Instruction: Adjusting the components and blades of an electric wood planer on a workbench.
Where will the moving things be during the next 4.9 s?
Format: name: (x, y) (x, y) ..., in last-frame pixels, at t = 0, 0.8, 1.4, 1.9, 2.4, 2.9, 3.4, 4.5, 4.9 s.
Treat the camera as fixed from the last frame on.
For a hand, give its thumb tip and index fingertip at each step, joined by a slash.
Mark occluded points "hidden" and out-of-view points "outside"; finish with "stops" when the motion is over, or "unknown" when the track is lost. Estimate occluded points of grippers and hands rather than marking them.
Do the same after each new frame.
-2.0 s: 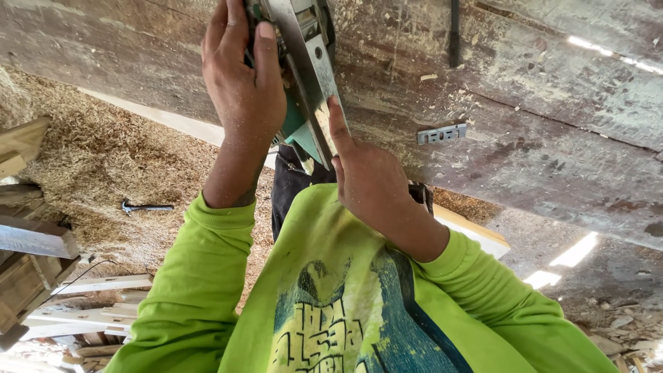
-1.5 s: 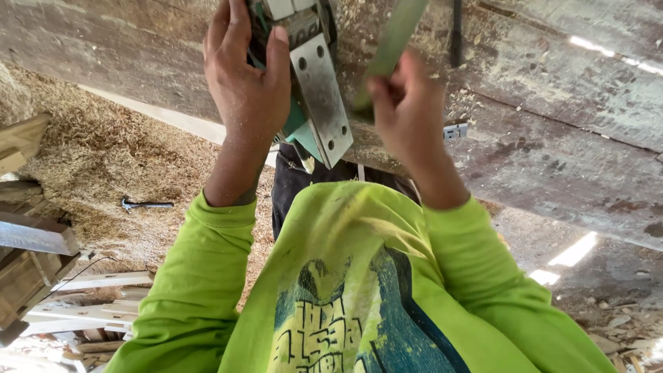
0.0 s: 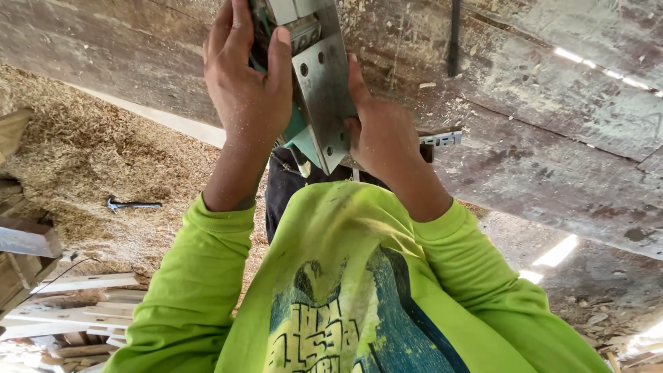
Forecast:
green electric planer: (300, 57) (302, 55) (297, 61) (300, 59) (300, 54) (281, 56) (273, 55) (300, 57) (300, 56)
steel try square with black handle: (340, 78) (339, 79) (312, 91) (314, 92) (410, 68) (387, 111) (426, 50) (313, 82) (315, 87)
left hand: (278, 34)/outside (280, 40)/outside (272, 33)/outside (275, 42)/outside (276, 46)/outside (279, 50)/outside (285, 50)/outside (278, 30)/outside (277, 30)/outside
right hand: (352, 123)/(360, 52) (352, 126)/(362, 58) (335, 153)/(344, 88) (336, 152)/(346, 86) (410, 141)/(414, 127) (431, 170)/(419, 113) (487, 112)/(491, 54) (338, 140)/(346, 71) (337, 146)/(345, 80)

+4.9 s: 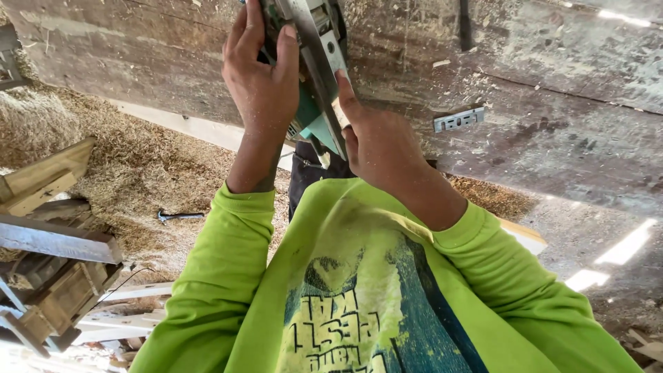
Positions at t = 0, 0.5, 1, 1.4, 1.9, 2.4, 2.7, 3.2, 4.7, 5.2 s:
steel try square with black handle: (321, 78) (319, 81) (375, 46) (329, 22) (324, 20) (359, 15) (314, 77) (315, 82) (348, 77) (345, 75)
right hand: (348, 134)/(348, 68) (351, 139)/(348, 76) (356, 86)/(359, 63) outside outside outside (343, 114)/(342, 40) (343, 126)/(344, 59) (368, 122)/(371, 57) (367, 122)/(371, 59)

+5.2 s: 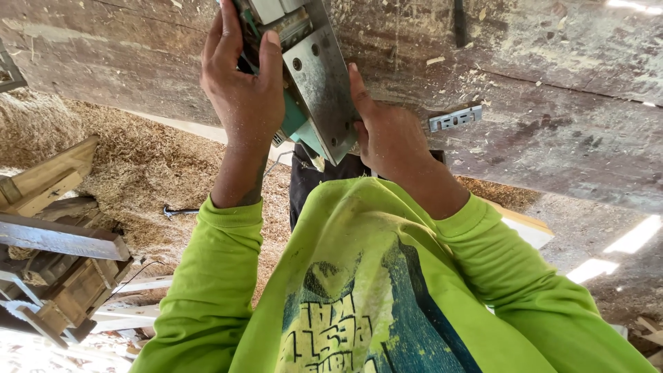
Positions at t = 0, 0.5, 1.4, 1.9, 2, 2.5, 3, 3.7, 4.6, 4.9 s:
green electric planer: (298, 56) (299, 58) (304, 69) (296, 65) (293, 52) (301, 53) stops
steel try square with black handle: (339, 75) (340, 76) (480, 15) outside stops
black T-handle socket wrench: (459, 21) (459, 21) outside outside outside (383, 34) (376, 25) (367, 28) (346, 30) (329, 31)
left hand: (267, 40)/(226, 4) (268, 47)/outside (281, 46)/(231, 0) (274, 39)/outside (282, 45)/outside (285, 45)/outside (282, 49)/outside (284, 52)/outside (280, 50)/outside (278, 51)/outside
right hand: (360, 127)/(360, 63) (360, 130)/(363, 65) outside outside outside (392, 65)/(378, 31) (397, 56)/(362, 26) (407, 63)/(357, 42) (373, 59)/(353, 40) (371, 77)/(335, 51)

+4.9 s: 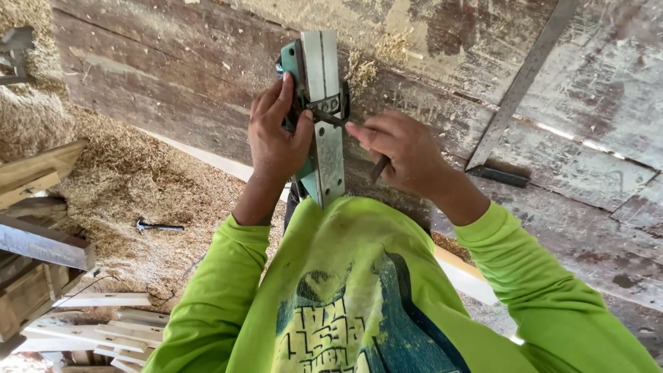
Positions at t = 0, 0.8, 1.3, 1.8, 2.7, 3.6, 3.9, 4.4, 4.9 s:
black T-handle socket wrench: (354, 128) (360, 134) (368, 123) (366, 125) (364, 108) (372, 130) (374, 127) stops
left hand: (303, 117)/(286, 76) (304, 114)/(285, 74) (303, 115)/(284, 76) (306, 115)/(289, 75) (399, 109)/(400, 91) (400, 142)/(405, 117) (407, 143)/(411, 116) (401, 176)/(406, 102) (399, 127)/(414, 109)
right hand: (371, 148)/(348, 128) (370, 144)/(356, 133) (379, 136)/(358, 122) (368, 143)/(350, 129) (402, 108)/(390, 103) (406, 137)/(398, 132) (399, 141)/(394, 140) (387, 146)/(388, 125) (405, 140)/(390, 141)

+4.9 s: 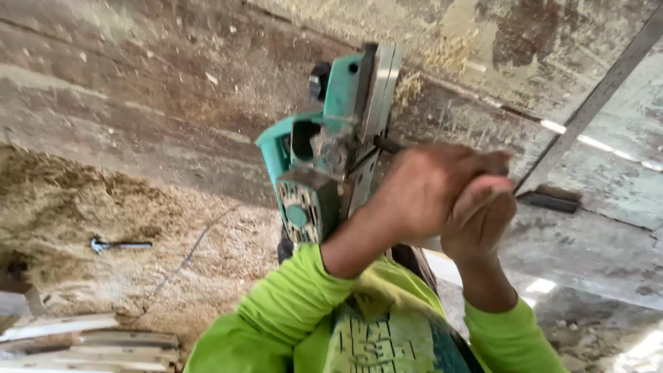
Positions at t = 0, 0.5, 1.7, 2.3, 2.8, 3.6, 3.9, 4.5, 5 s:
black T-handle socket wrench: (425, 157) (430, 153) (443, 181) (434, 174) (528, 146) (488, 101) stops
slotted metal planer blade: (464, 212) (464, 212) (464, 212) (464, 212) (464, 212) (460, 213) (466, 204) (481, 184) (503, 196)
left hand: (499, 186)/(508, 153) (517, 178)/(511, 156) (507, 282)/(524, 179) (513, 226)/(521, 170) (364, 185)/(381, 126) (359, 156)/(330, 95) (350, 150)/(313, 96) (355, 155)/(318, 100) (359, 139)/(315, 92)
right hand: (491, 193)/(455, 185) (487, 176)/(467, 173) (506, 224)/(491, 159) (506, 235)/(498, 201) (617, 215)/(555, 181) (472, 228)/(478, 211) (477, 222)/(480, 224) (481, 195)/(494, 180) (510, 212)/(509, 200)

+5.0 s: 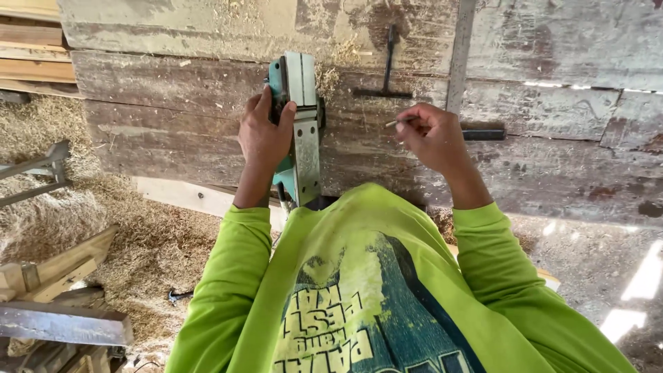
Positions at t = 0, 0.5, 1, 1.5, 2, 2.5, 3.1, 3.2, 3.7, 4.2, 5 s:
slotted metal planer blade: (406, 122) (353, 121) (337, 117) (332, 115) (310, 112) (310, 113) (302, 114) (302, 113) (293, 114) (290, 115) (298, 114)
left hand: (291, 106)/(263, 88) (290, 115)/(264, 86) (288, 124)/(263, 93) (305, 137)/(288, 112) (300, 131)/(288, 119) (299, 130)/(287, 118) (295, 116)/(290, 106) (298, 118)/(291, 108) (283, 114)/(281, 114) stops
right hand: (401, 124)/(401, 118) (368, 130)/(364, 124) (343, 130)/(344, 125) (339, 125)/(340, 120) (331, 109)/(329, 107) (325, 111)/(324, 105) (316, 118)/(317, 109) (315, 118)/(318, 110) (309, 112)/(307, 104) (307, 111)/(311, 109) (399, 77)/(387, 69)

